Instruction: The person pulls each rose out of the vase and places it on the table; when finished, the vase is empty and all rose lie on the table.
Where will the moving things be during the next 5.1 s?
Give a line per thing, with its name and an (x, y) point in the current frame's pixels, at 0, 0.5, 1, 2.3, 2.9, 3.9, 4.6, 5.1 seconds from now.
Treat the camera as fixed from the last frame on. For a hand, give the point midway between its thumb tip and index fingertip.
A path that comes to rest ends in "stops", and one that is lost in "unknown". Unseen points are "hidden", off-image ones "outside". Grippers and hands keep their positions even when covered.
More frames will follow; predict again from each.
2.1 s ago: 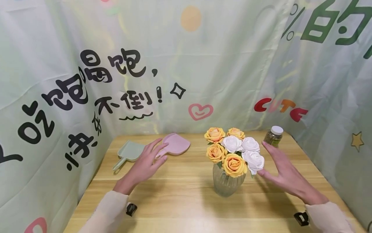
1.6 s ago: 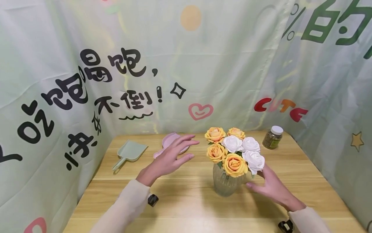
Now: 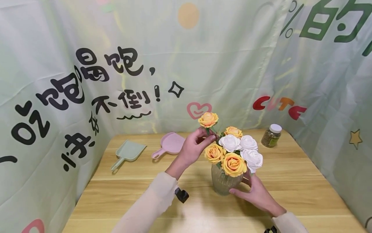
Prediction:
orange rose: (209, 122) (206, 115) (189, 105) (121, 166) (127, 177) (122, 177) stops
orange rose: (214, 153) (214, 153) (214, 153) (214, 153) (214, 153) (214, 153) (216, 155) (211, 141)
left hand: (218, 137) (215, 131) (197, 115) (126, 175) (130, 185) (198, 163) (224, 161) (220, 149)

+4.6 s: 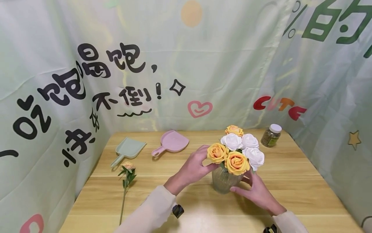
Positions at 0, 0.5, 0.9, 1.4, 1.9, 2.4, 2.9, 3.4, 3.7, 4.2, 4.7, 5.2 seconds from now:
orange rose: (217, 153) (212, 139) (211, 136) (208, 125) (189, 109) (155, 114) (151, 157) (152, 172) stops
left hand: (225, 159) (221, 147) (218, 142) (218, 141) (198, 118) (161, 121) (156, 163) (159, 182) (157, 183) (153, 177) (185, 160) (228, 171)

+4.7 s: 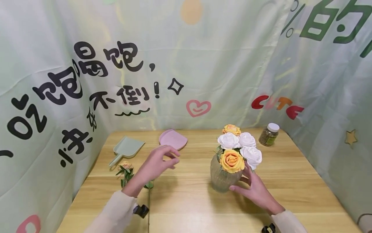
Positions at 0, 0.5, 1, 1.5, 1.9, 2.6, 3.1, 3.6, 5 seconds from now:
orange rose: (232, 161) (232, 161) (234, 161) (214, 139) (204, 129) (176, 105) (175, 126) (175, 160) (169, 163)
left hand: (183, 160) (226, 171) (233, 170) (221, 145) (213, 138) (186, 112) (180, 129) (180, 165) (213, 162)

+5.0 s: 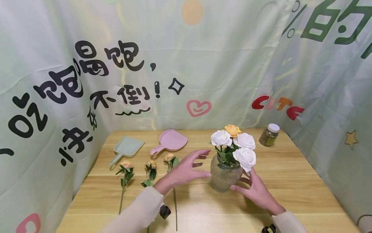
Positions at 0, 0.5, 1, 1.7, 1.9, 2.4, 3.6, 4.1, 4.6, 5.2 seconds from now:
white rose: (245, 158) (239, 156) (217, 155) (215, 154) (212, 155) (221, 142) (233, 156) (223, 166) stops
white rose: (245, 141) (239, 140) (216, 138) (214, 138) (214, 138) (214, 138) (214, 138) (214, 138) (214, 138) (217, 138)
orange rose: (232, 131) (227, 130) (204, 129) stops
white rose: (221, 138) (216, 139) (193, 139) (191, 142) stops
ribbed glass vase: (225, 175) (221, 175) (203, 173) stops
left hand: (213, 162) (217, 165) (198, 165) stops
right hand: (238, 171) (233, 170) (216, 168) (222, 172) (215, 170) (219, 156) (239, 159) (228, 169) (230, 156) (219, 151)

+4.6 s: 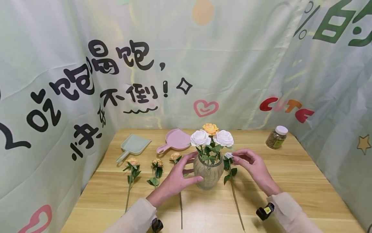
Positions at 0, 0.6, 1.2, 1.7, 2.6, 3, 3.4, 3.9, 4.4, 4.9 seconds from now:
white rose: (224, 139) (226, 138) (238, 127) (265, 113) (254, 153) (251, 164) stops
orange rose: (210, 129) (210, 129) (210, 129) (210, 129) (210, 129) (210, 129) (210, 129) (210, 129) (201, 132) (217, 120)
right hand: (237, 157) (227, 151) (235, 138) (260, 124) (260, 158) (255, 170) (260, 163) (237, 150) (210, 151) (221, 135)

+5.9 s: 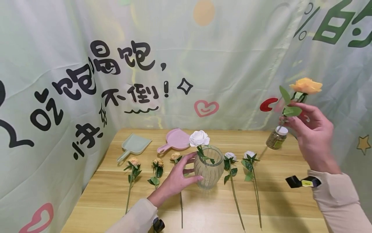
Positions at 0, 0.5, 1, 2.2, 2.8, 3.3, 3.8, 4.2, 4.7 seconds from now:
orange rose: (298, 98) (288, 139) (273, 161) (263, 160) stops
white rose: (199, 139) (199, 139) (199, 139) (199, 139) (199, 139) (201, 139) (221, 123) (242, 110) (282, 94)
right hand: (295, 111) (290, 148) (277, 167) (268, 146) (218, 149) (205, 155) (220, 134) (240, 119) (274, 104)

